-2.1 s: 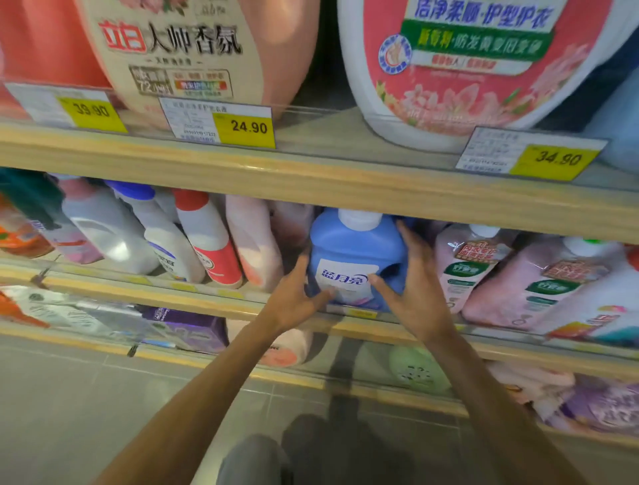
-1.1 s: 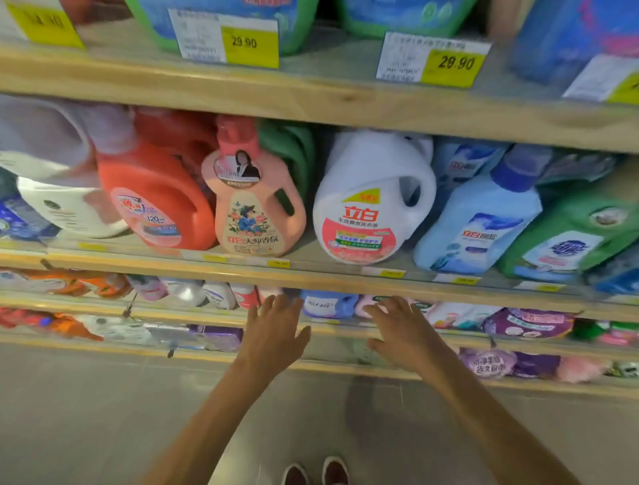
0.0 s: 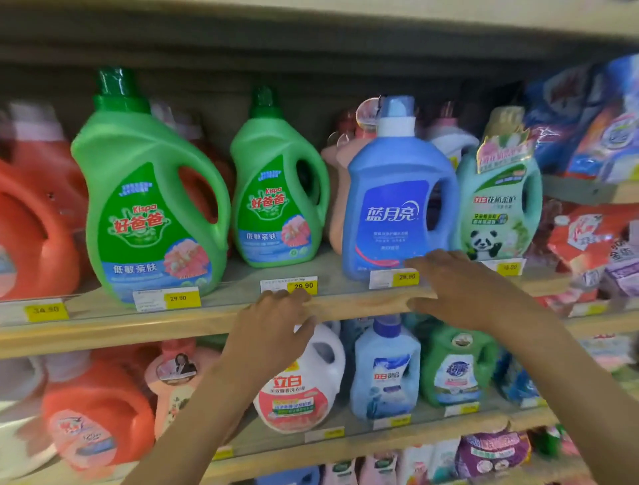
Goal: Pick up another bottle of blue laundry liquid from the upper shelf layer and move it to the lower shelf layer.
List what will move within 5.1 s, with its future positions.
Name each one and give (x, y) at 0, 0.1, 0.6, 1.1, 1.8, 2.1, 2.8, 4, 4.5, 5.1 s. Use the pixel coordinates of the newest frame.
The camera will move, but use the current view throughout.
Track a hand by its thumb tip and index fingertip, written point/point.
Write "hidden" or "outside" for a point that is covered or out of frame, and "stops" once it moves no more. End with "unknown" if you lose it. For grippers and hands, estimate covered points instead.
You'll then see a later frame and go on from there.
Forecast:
blue laundry liquid bottle with dark blue label: (396, 200) (396, 200) (374, 218) (365, 223) (359, 222) (361, 220) (343, 184) outside outside outside
left hand: (313, 314)/(309, 296) (325, 292)/(320, 272) (372, 227)/(348, 204) (372, 244)/(355, 202) (378, 248)/(350, 203) (391, 244)/(358, 194) (378, 242)/(321, 189) outside outside outside
right hand: (405, 300)/(402, 256) (421, 269)/(418, 226) (417, 192)/(430, 140) (411, 211)/(416, 136) (427, 206)/(433, 138) (432, 210)/(450, 136) (440, 206)/(469, 103) outside outside outside

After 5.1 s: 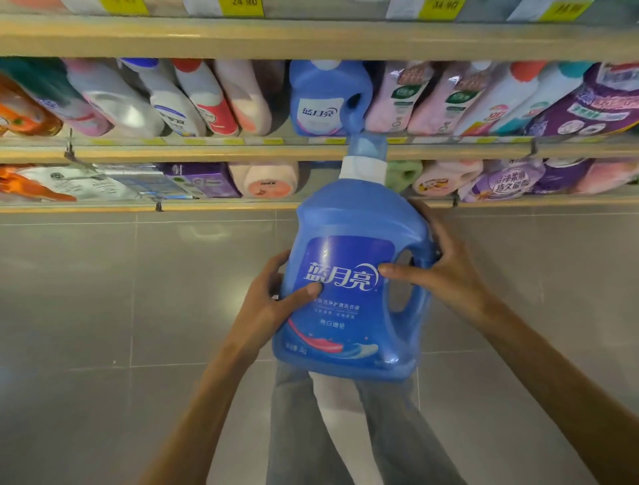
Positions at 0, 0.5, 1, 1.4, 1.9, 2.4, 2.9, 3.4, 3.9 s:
blue laundry liquid bottle with dark blue label: (354, 270) (331, 245) (324, 222) (321, 214) (328, 195) (333, 176) stops
left hand: (319, 288)/(304, 255) (311, 251)/(304, 237) (310, 228)/(304, 218) (310, 218)/(305, 211) (316, 208)/(308, 192) (321, 192)/(311, 171) stops
right hand: (392, 271)/(401, 215) (349, 247)/(360, 216) (332, 221)/(345, 196) (328, 210)/(335, 189) (334, 190)/(345, 164) (342, 181)/(358, 153) (339, 184)/(354, 158) stops

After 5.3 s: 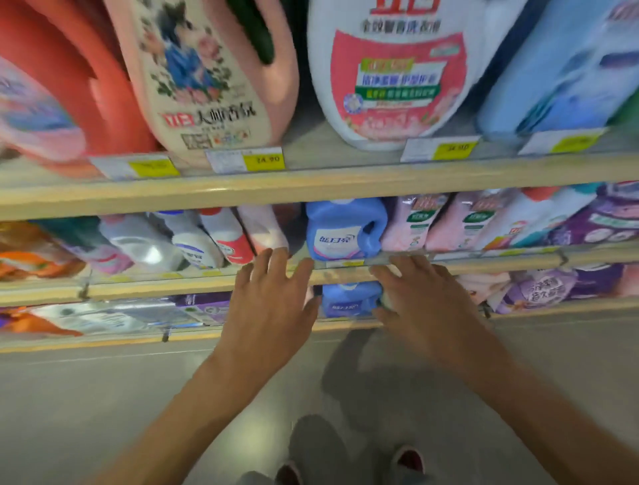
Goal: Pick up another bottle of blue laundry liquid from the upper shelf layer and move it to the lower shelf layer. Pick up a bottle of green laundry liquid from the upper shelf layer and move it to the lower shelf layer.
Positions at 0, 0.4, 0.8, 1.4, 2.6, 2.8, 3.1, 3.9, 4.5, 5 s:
left hand: (306, 306)/(297, 274) (232, 205)/(207, 142) unknown
right hand: (371, 302)/(369, 259) (366, 186)/(360, 111) outside unknown

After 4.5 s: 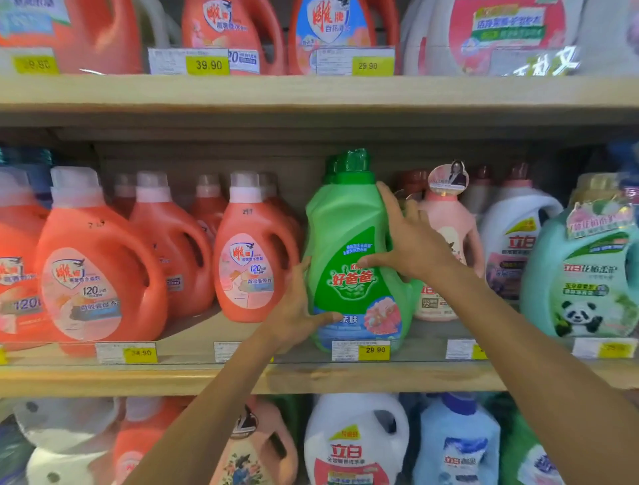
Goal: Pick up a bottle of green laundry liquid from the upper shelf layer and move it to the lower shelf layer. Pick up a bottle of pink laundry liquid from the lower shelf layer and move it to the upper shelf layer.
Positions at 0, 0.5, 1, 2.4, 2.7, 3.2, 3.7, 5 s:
pink laundry liquid bottle with floral label: (255, 450) (255, 450) (255, 450) (255, 450) (255, 450) (255, 450) (255, 450) (241, 444)
left hand: (346, 315)/(314, 258) (341, 316)/(309, 260) (340, 319)/(307, 261) outside/(317, 438) outside outside outside outside/(221, 451)
right hand: (357, 264)/(382, 180) (350, 266)/(376, 180) (350, 266)/(381, 184) (424, 474)/(412, 411) outside/(406, 482) outside outside (258, 454)/(264, 402)

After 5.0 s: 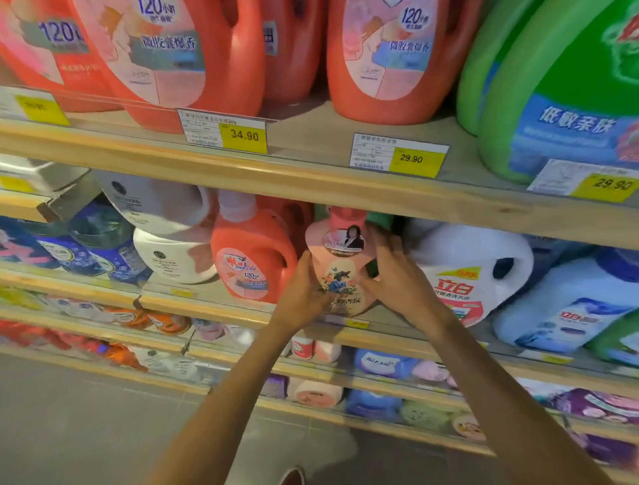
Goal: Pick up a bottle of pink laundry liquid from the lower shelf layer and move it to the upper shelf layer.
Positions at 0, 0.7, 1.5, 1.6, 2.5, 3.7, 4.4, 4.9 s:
pink laundry liquid bottle with floral label: (341, 262) (350, 266) (352, 278) (351, 280) (366, 416) outside outside outside
left hand: (326, 300)/(316, 263) (337, 304)/(325, 260) (327, 311)/(322, 264) (329, 312)/(323, 265) (329, 431)/(330, 390) outside outside outside
right hand: (362, 274)/(371, 228) (353, 294)/(385, 233) (350, 302)/(385, 250) (351, 305)/(384, 253) (382, 407)/(428, 357) outside outside outside

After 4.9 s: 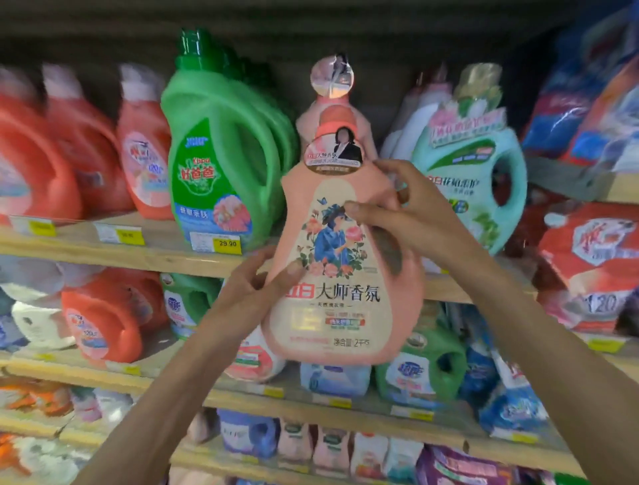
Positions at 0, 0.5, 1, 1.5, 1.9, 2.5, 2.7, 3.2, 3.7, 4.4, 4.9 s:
pink laundry liquid bottle with floral label: (341, 245) (341, 161) (343, 147) (339, 167) stops
left hand: (306, 266)/(297, 248) (313, 177)/(305, 169) (317, 180)/(306, 156) (309, 204)/(303, 174) (308, 204)/(302, 182) (308, 206)/(298, 182) (309, 205)/(296, 181) (305, 205)/(291, 188) (340, 237)/(339, 201) (366, 358)/(351, 318) (373, 463)/(366, 406)
right hand: (345, 204)/(370, 162) (342, 122)/(369, 86) (352, 110)/(372, 70) (351, 150)/(370, 112) (342, 150)/(359, 117) (348, 152)/(368, 119) (347, 151)/(368, 117) (353, 186)/(366, 138) (419, 244)/(422, 206) (464, 407)/(456, 343) outside/(465, 449)

